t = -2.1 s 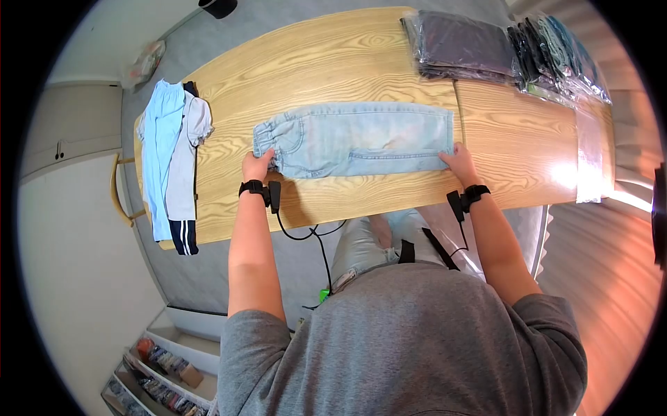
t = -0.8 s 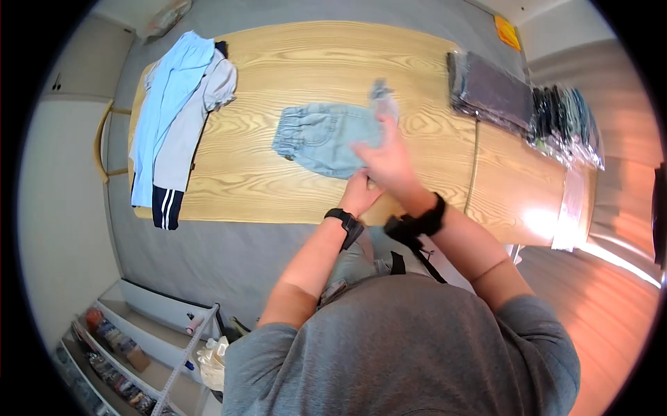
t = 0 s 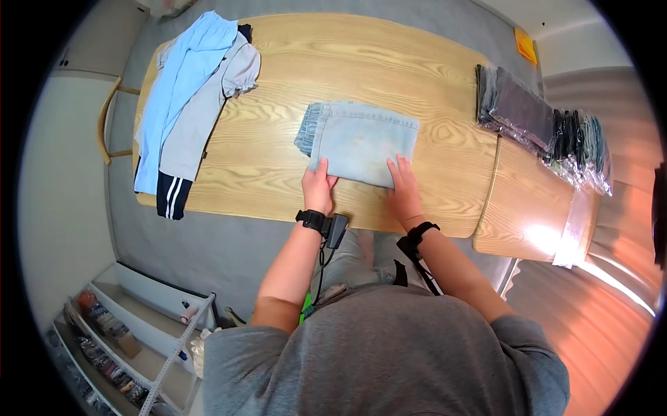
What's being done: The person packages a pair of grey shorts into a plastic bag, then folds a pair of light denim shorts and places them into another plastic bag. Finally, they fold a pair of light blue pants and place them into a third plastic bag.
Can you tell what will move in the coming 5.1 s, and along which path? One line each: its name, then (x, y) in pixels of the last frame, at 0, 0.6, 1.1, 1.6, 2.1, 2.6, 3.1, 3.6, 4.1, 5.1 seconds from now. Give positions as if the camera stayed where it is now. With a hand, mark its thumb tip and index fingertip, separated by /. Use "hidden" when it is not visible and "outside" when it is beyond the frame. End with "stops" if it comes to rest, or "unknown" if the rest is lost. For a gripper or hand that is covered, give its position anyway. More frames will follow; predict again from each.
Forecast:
light blue denim pants: (360, 144) (354, 140) (358, 139) (424, 159) (426, 158) (433, 160) (437, 160) (415, 153) (424, 158) (273, 153)
clear plastic bag: hidden hidden hidden hidden (586, 238) (581, 231) (580, 229) (576, 239) (521, 218) (404, 135)
left hand: (324, 155)/(327, 151) (308, 153)/(305, 146) (327, 143)/(327, 122) (400, 183)/(395, 155) (400, 180)/(398, 153) (412, 178)/(414, 153) (418, 184)/(418, 161) (397, 165)/(369, 157) (399, 161)/(378, 157) (248, 181)/(249, 178)
right hand: (392, 183)/(388, 158) (393, 177)/(377, 162) (380, 171)/(379, 151) (451, 187)/(447, 170) (562, 230)/(564, 226) (562, 237)/(560, 237) (562, 233)/(560, 234) (551, 232)/(549, 235) (484, 206)/(484, 206) (339, 148)/(344, 146)

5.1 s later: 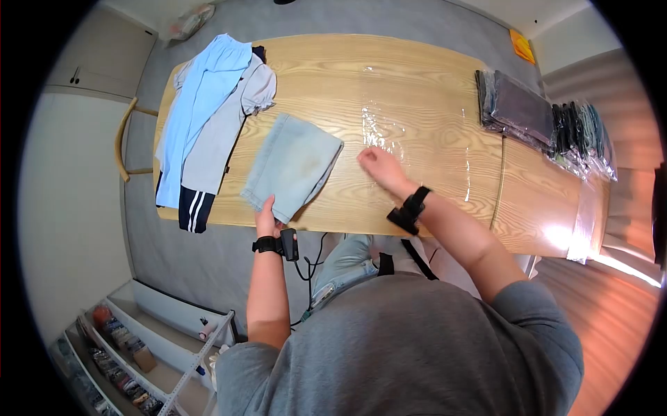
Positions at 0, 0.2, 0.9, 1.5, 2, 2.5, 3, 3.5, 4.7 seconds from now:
light blue denim pants: (293, 166) (297, 169) (350, 155) (516, 228) (429, 213) (426, 204) (430, 185) (413, 153) (411, 112)
clear plastic bag: (415, 140) (421, 142) (421, 142) (425, 145) (428, 132) (422, 134) (420, 129) (409, 119) (421, 132)
left hand: (271, 193)/(271, 191) (276, 196)/(276, 195) (327, 196)/(319, 180) (400, 206)/(411, 186) (396, 184)/(411, 163) (392, 189)/(409, 171) (386, 189)/(380, 187) (382, 191)/(377, 188) (392, 199)/(384, 201)
right hand: (356, 157)/(360, 156) (330, 171)/(325, 176) (369, 164)/(367, 143) (520, 253)/(529, 235) (454, 220)/(445, 209) (448, 202)/(435, 196) (451, 191)/(446, 178) (432, 157)/(431, 146) (407, 133)/(399, 129)

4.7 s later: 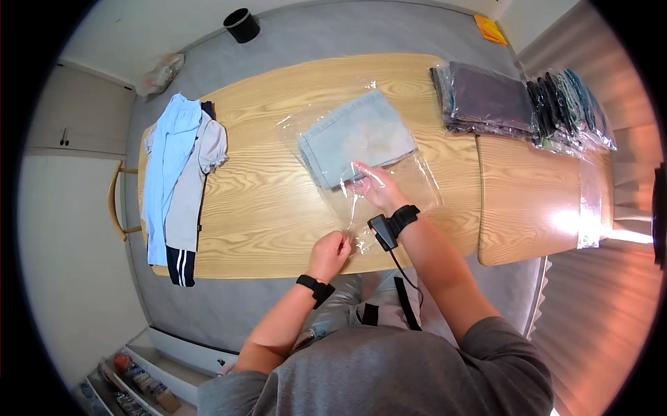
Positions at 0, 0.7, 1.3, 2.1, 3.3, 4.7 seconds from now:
light blue denim pants: (356, 138) (321, 135) (313, 132) (304, 135) (299, 139) (346, 176)
clear plastic bag: (363, 161) (324, 158) (320, 158) (320, 160) (316, 164) (349, 212)
left hand: (349, 238)/(341, 242) (335, 243)/(330, 248) (366, 265)/(358, 261) (371, 268)/(362, 244) (360, 266)/(359, 251) (282, 223)/(281, 206)
right hand: (355, 163)/(349, 160) (315, 163)/(313, 163) (338, 149)/(333, 154) (297, 162)/(296, 166) (278, 186)/(268, 160) (426, 214)/(417, 198)

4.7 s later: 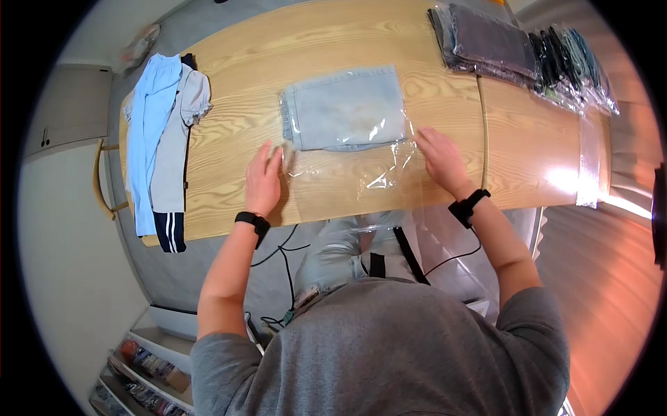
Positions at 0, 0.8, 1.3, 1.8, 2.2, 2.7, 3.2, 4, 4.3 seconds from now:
light blue denim pants: (343, 109) (342, 115) (342, 125) (339, 126) (333, 126) (327, 122) (321, 119) stops
clear plastic bag: (349, 144) (343, 120) (344, 125) (340, 126) (333, 125) (327, 122) (321, 118) stops
left hand: (275, 164)/(272, 145) (280, 153)/(292, 158) (279, 151)/(288, 163) (278, 157)/(288, 168) (277, 160)/(289, 170) (269, 165)/(273, 168) (321, 137)/(306, 110) stops
right hand: (430, 150)/(420, 132) (410, 146)/(404, 143) (407, 129)/(402, 142) (409, 121)/(404, 135) (400, 111)/(399, 120) (321, 129)/(320, 105) unknown

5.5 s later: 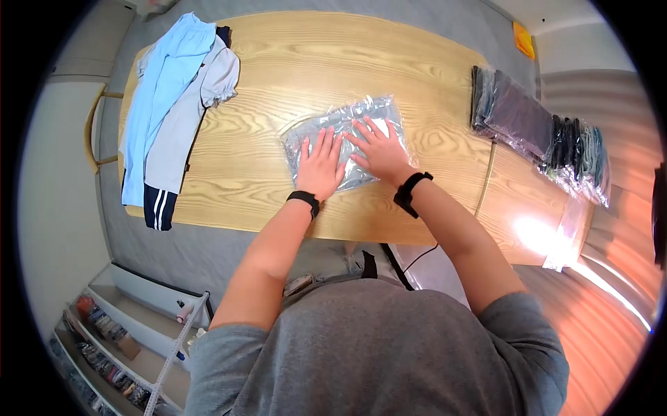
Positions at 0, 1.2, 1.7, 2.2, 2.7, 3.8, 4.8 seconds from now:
light blue denim pants: (345, 145) (346, 147) (342, 145) (340, 157) (328, 176) (358, 180) (358, 176)
clear plastic bag: (346, 145) (346, 147) (342, 145) (340, 157) (328, 176) (357, 181) (358, 177)
left hand: (343, 160)/(339, 133) (325, 159)/(326, 134) (305, 197)/(311, 179) (285, 194)/(299, 179) (247, 175)/(261, 166) (295, 137)/(285, 139) (350, 187)/(352, 157)
right hand: (353, 152)/(347, 132) (404, 130)/(411, 110) (400, 156)/(400, 160) (407, 179)/(418, 151) (389, 168)/(393, 151) (408, 178)/(409, 176) (359, 183)/(361, 160)

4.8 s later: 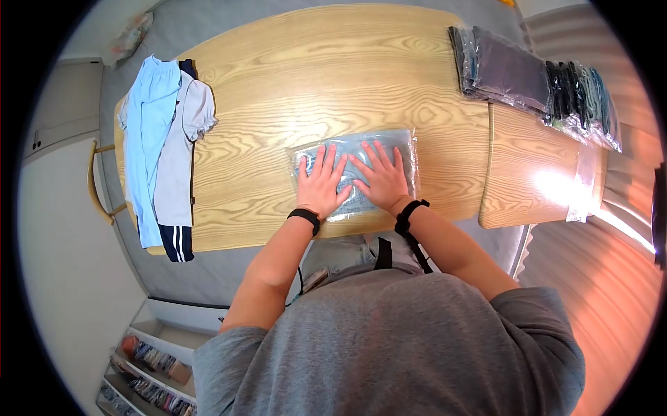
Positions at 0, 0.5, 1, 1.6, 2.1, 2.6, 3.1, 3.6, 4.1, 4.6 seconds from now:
light blue denim pants: (354, 172) (353, 172) (353, 173) (356, 171) (359, 170) (355, 171) (386, 177) (535, 79) (524, 76) (516, 74)
clear plastic bag: (354, 173) (353, 173) (353, 174) (356, 172) (358, 171) (355, 171) (386, 177) (535, 79) (524, 76) (516, 74)

